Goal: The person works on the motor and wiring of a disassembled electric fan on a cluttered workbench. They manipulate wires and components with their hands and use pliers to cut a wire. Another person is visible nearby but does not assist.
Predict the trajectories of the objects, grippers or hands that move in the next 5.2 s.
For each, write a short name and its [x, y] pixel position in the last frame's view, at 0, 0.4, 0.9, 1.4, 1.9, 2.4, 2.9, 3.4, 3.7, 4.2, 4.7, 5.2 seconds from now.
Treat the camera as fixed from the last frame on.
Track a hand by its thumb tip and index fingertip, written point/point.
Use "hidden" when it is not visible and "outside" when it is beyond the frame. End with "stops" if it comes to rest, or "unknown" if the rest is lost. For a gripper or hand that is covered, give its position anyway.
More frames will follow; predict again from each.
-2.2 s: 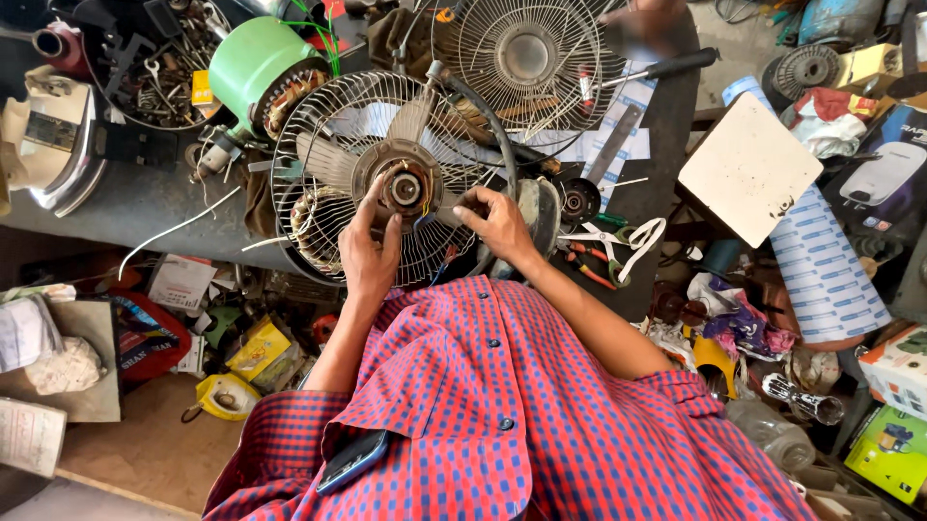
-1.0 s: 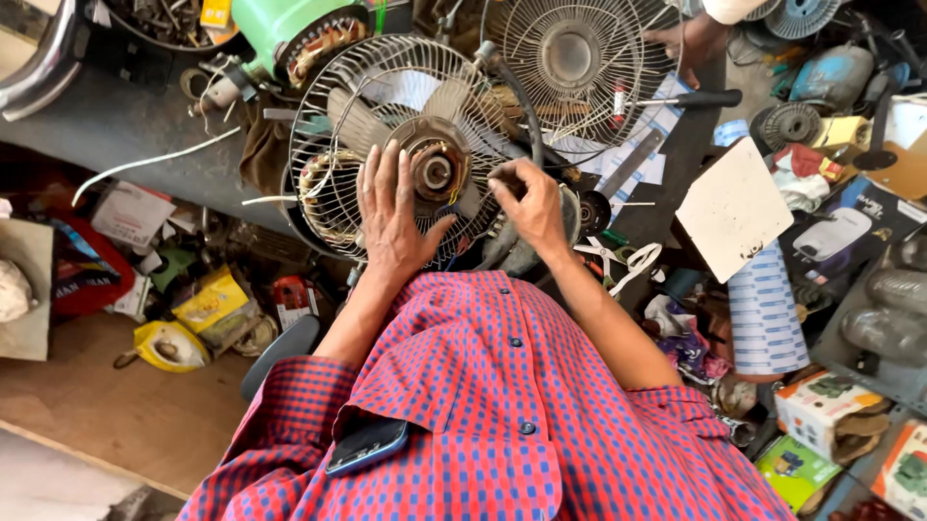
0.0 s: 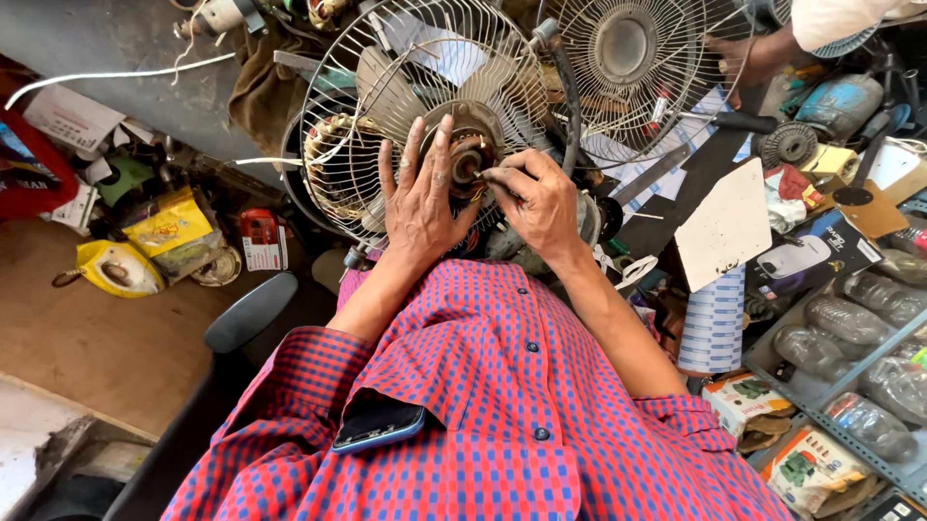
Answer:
right hand: [492, 183]/[490, 172] [491, 191]/[493, 176] [502, 181]/[501, 168] [509, 179]/[504, 165] [506, 173]/[502, 162] [504, 171]/[497, 159] [500, 167]/[495, 157] [503, 168]/[495, 156] [512, 165]/[515, 153] [515, 181]/[512, 171] [507, 177]/[507, 170] [503, 176]/[501, 169]

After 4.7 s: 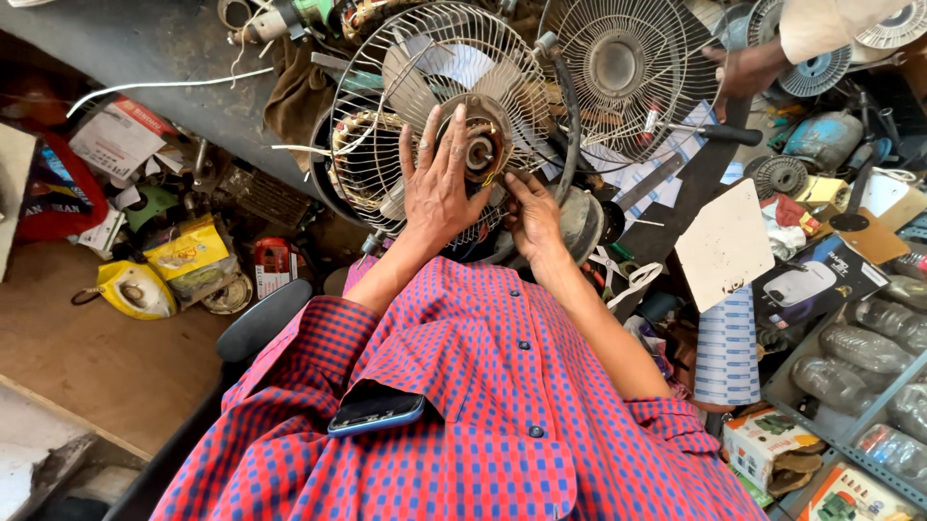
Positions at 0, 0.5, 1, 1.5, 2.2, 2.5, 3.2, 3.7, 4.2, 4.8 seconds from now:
left hand: [487, 188]/[462, 114] [489, 193]/[467, 121] [485, 196]/[464, 120] [486, 194]/[463, 117] [483, 189]/[469, 123] [485, 190]/[464, 119] [493, 194]/[464, 119] [492, 200]/[484, 133] [493, 242]/[536, 204] [510, 253]/[524, 198]
right hand: [510, 178]/[511, 173] [507, 177]/[506, 172] [502, 176]/[500, 170] [502, 175]/[498, 168] [501, 175]/[497, 167] [504, 174]/[500, 168] [508, 175]/[507, 168] [512, 187]/[512, 181] [498, 237]/[493, 227] [526, 263]/[525, 254]

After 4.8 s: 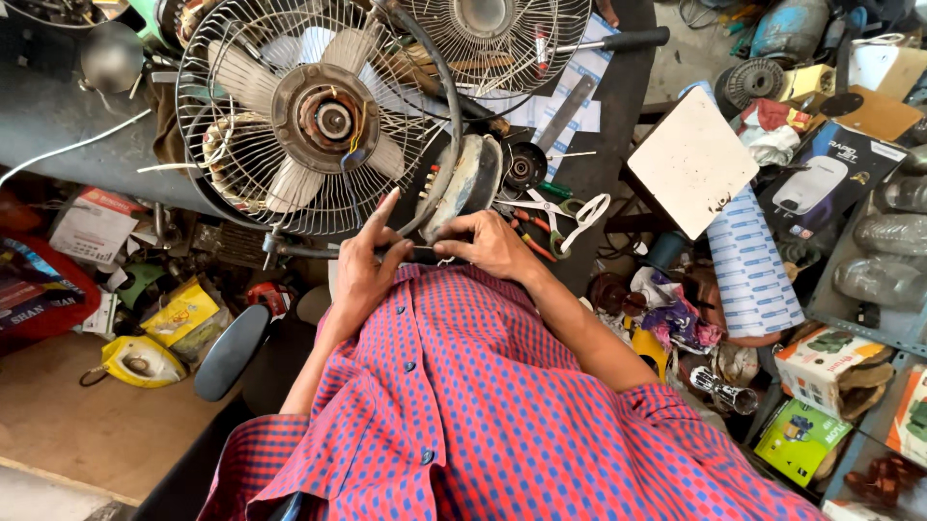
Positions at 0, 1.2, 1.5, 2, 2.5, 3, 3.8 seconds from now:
red-handled pliers: [533, 233] [533, 233] [533, 233] [533, 233] [533, 233] [517, 238] [536, 268]
short thin white wire: hidden [501, 213] [509, 211] [485, 211] [421, 220] [391, 235] [392, 229]
left hand: [406, 244]/[394, 186] [389, 241]/[382, 184] [388, 245]/[392, 199] [462, 224]/[454, 183] [428, 235]/[422, 246] [388, 219]/[393, 249] [390, 233]/[410, 209]
right hand: [436, 249]/[438, 240] [522, 169]/[526, 161] [509, 169]/[516, 161] [500, 191]/[504, 182] [527, 238]/[531, 210] [516, 255]/[520, 218] [558, 287]/[556, 285]

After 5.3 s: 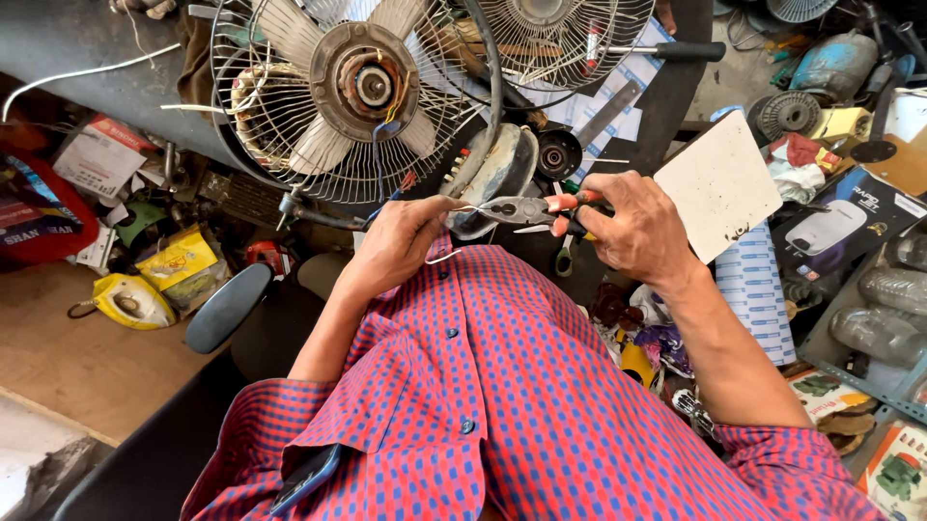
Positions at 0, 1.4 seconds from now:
red-handled pliers: [543, 213] [515, 208]
left hand: [444, 220]/[465, 200] [437, 220]/[438, 211]
right hand: [597, 222]/[590, 217] [568, 196]/[553, 185]

